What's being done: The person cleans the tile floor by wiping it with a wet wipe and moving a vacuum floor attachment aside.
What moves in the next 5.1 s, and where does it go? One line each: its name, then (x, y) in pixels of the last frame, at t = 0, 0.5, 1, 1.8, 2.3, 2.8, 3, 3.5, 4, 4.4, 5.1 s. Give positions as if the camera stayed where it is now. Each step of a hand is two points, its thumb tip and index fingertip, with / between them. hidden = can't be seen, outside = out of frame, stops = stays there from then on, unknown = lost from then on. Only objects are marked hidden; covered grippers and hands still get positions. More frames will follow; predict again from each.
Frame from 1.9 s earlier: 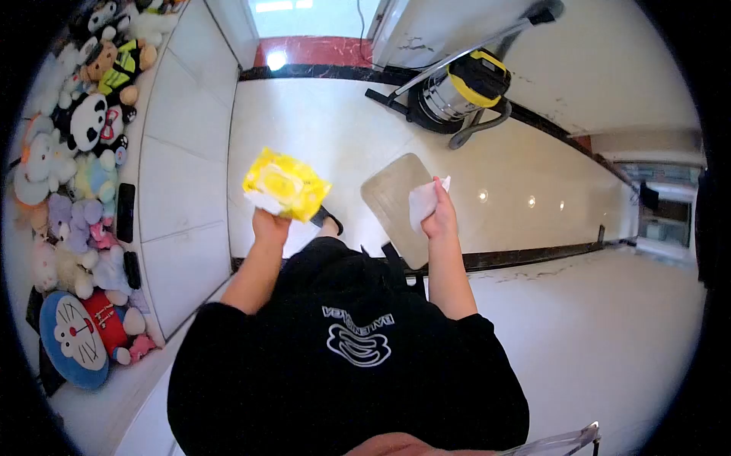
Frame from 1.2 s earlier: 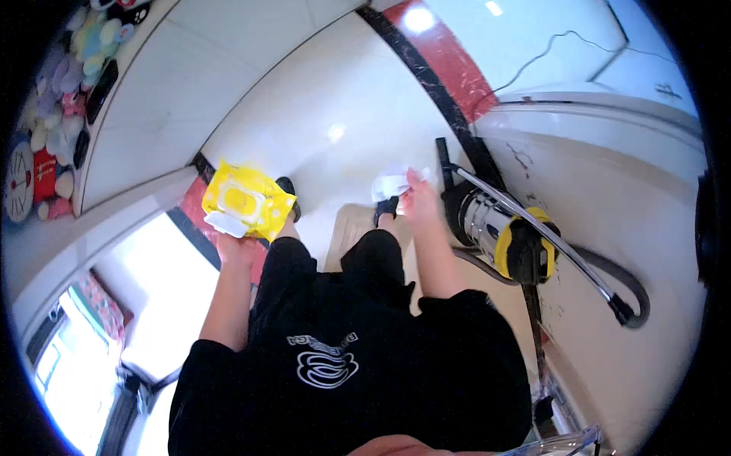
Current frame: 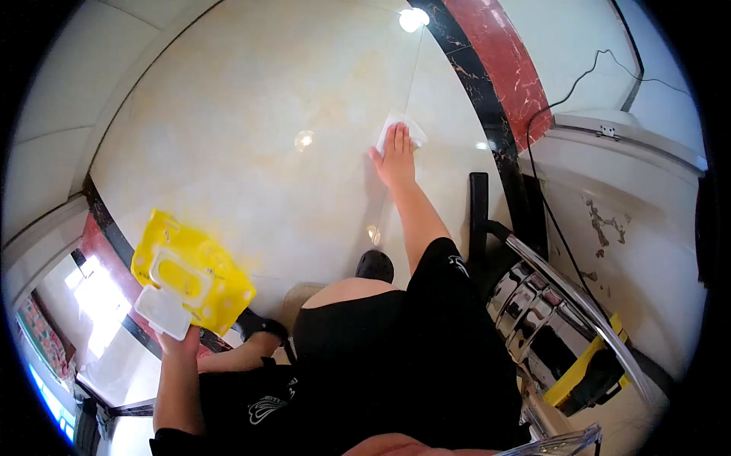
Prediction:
yellow wet wipes pack: (191, 274) (195, 254) (207, 254) (238, 258) (237, 261) stops
white wet wipe: (401, 131) (413, 121) (390, 140) (391, 149) (415, 153) (430, 145) (423, 157) (428, 144) (429, 146) (429, 150) (432, 142)
left hand: (153, 304)/(164, 284) (156, 284)/(172, 260) (166, 279)/(179, 260) (194, 274)/(207, 261) stops
right hand: (370, 152)/(391, 129) (384, 132)/(408, 111) (367, 165)/(382, 139) (370, 170)/(383, 146) (391, 170)/(405, 149) (404, 161)/(422, 142) (401, 173)/(417, 155) (401, 164)/(419, 144) (402, 163)/(419, 143) (404, 167)/(419, 146) (407, 158)/(423, 138)

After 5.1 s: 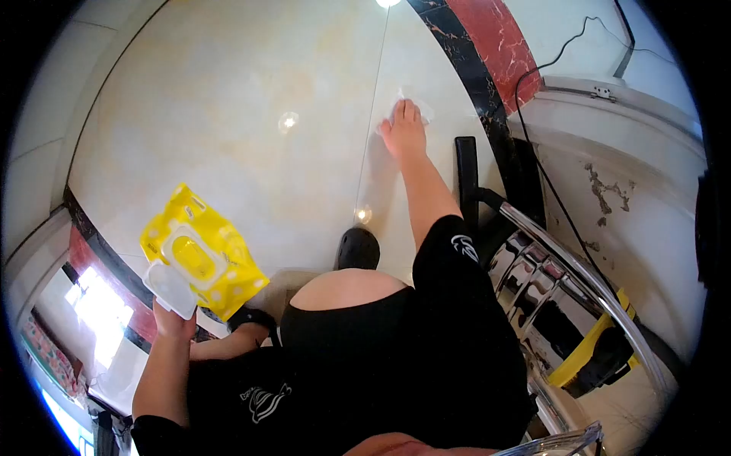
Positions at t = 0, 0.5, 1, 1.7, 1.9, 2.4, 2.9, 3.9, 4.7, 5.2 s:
yellow wet wipes pack: (202, 253) (204, 259) (193, 254) (187, 260) (186, 262) (191, 259) stops
white wet wipe: (410, 107) (404, 83) (269, 99) (279, 87) (277, 79) (279, 93) (281, 87) (274, 76) (271, 84) (282, 97)
left hand: (167, 279)/(175, 264) (164, 280)/(175, 266) (160, 283)/(168, 267) (150, 287)/(168, 268) (150, 287)/(168, 267) (156, 287)/(170, 269) (158, 279)/(171, 262) (155, 284)/(172, 264) stops
right hand: (384, 126)/(400, 103) (376, 104)/(397, 81) (260, 126)/(258, 94) (273, 119)/(275, 88) (270, 104)/(272, 75) (273, 117)/(275, 90) (275, 109)/(277, 82) (276, 98)/(274, 72) (272, 105)/(268, 82) (281, 113)/(277, 88)

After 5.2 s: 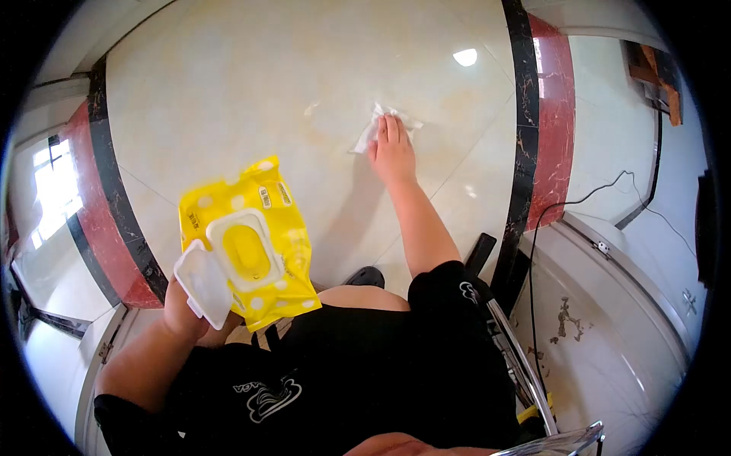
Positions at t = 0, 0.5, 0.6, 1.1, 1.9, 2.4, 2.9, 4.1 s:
white wet wipe: (385, 125) (392, 112) (386, 125) (377, 137) (383, 130) (387, 133) (395, 156) (355, 173)
left hand: (186, 255)/(212, 239) (191, 254)/(215, 236) (186, 258)/(209, 239) (184, 260)/(207, 240) (199, 263)/(221, 243) (194, 266)/(212, 249) (182, 265)/(203, 245) (194, 268)/(208, 245)
right hand: (375, 138)/(386, 115) (382, 127)/(395, 105) (374, 140)/(386, 118) (361, 154)/(368, 129) (368, 147)/(382, 121) (367, 151)/(381, 127) (369, 177)/(381, 150) (347, 200)/(343, 171)

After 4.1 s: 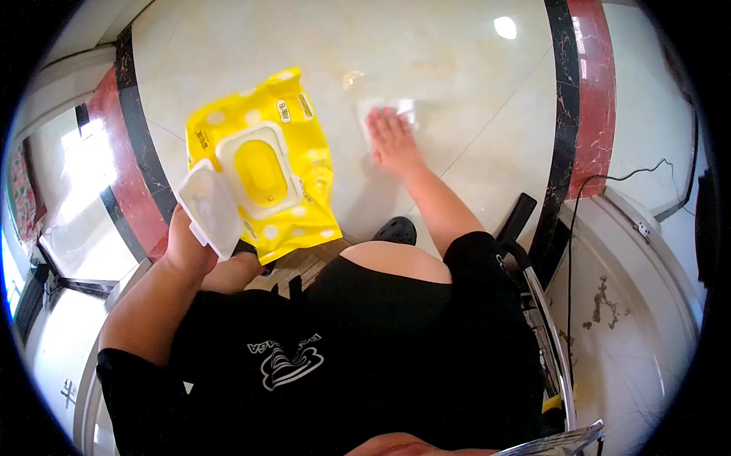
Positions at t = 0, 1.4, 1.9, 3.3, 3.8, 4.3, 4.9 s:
yellow wet wipes pack: (262, 168) (247, 152) (276, 160) (199, 194) (211, 169) (161, 137) (155, 140)
white wet wipe: (388, 117) (455, 90) (373, 125) (355, 84) (294, 80) (221, 97) (226, 99)
left hand: (202, 189)/(221, 169) (188, 177)/(198, 161) (226, 164)/(241, 154) (185, 203)/(189, 193) (180, 164)/(192, 156) (142, 146)/(147, 140) (237, 126)/(244, 103)
right hand: (379, 145)/(375, 115) (432, 106)/(443, 81) (369, 152)/(367, 121) (387, 112)/(368, 87) (297, 113)/(290, 87) (231, 123)/(222, 102) (256, 135)/(244, 121)

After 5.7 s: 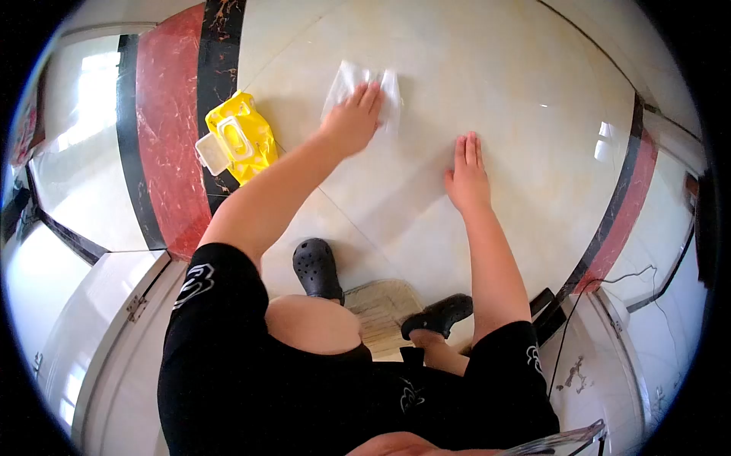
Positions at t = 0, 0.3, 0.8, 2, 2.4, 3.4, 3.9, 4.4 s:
white wet wipe: (364, 92) (368, 64) (353, 66) (384, 85) (364, 56) (377, 113) (368, 92) (365, 95)
left hand: (378, 123)/(376, 96) (376, 82)/(381, 60) (353, 87)/(366, 68) (390, 105)/(397, 91) (373, 84)/(383, 66) (373, 137)/(386, 129) (360, 104)/(378, 98) (353, 104)/(366, 97)

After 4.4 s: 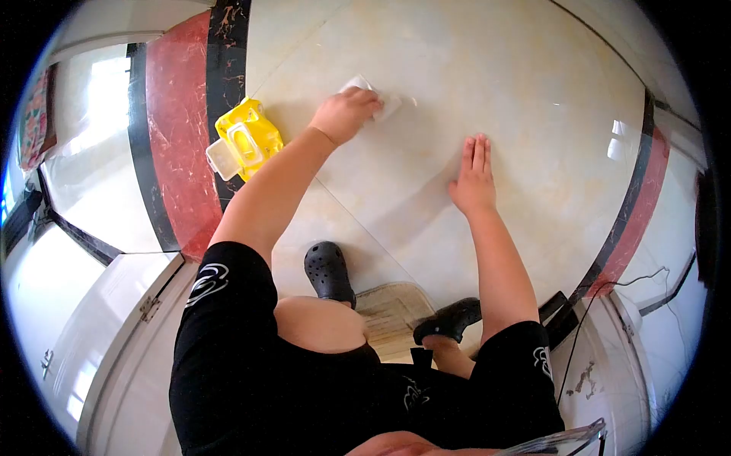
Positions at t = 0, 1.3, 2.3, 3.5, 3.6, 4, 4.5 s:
white wet wipe: (372, 98) (311, 19) outside outside outside outside outside
left hand: (360, 107)/(373, 100) (334, 36)/(324, 6) outside outside outside outside outside
right hand: (460, 179)/(472, 139) (443, 177)/(469, 146) (442, 184)/(469, 152) unknown

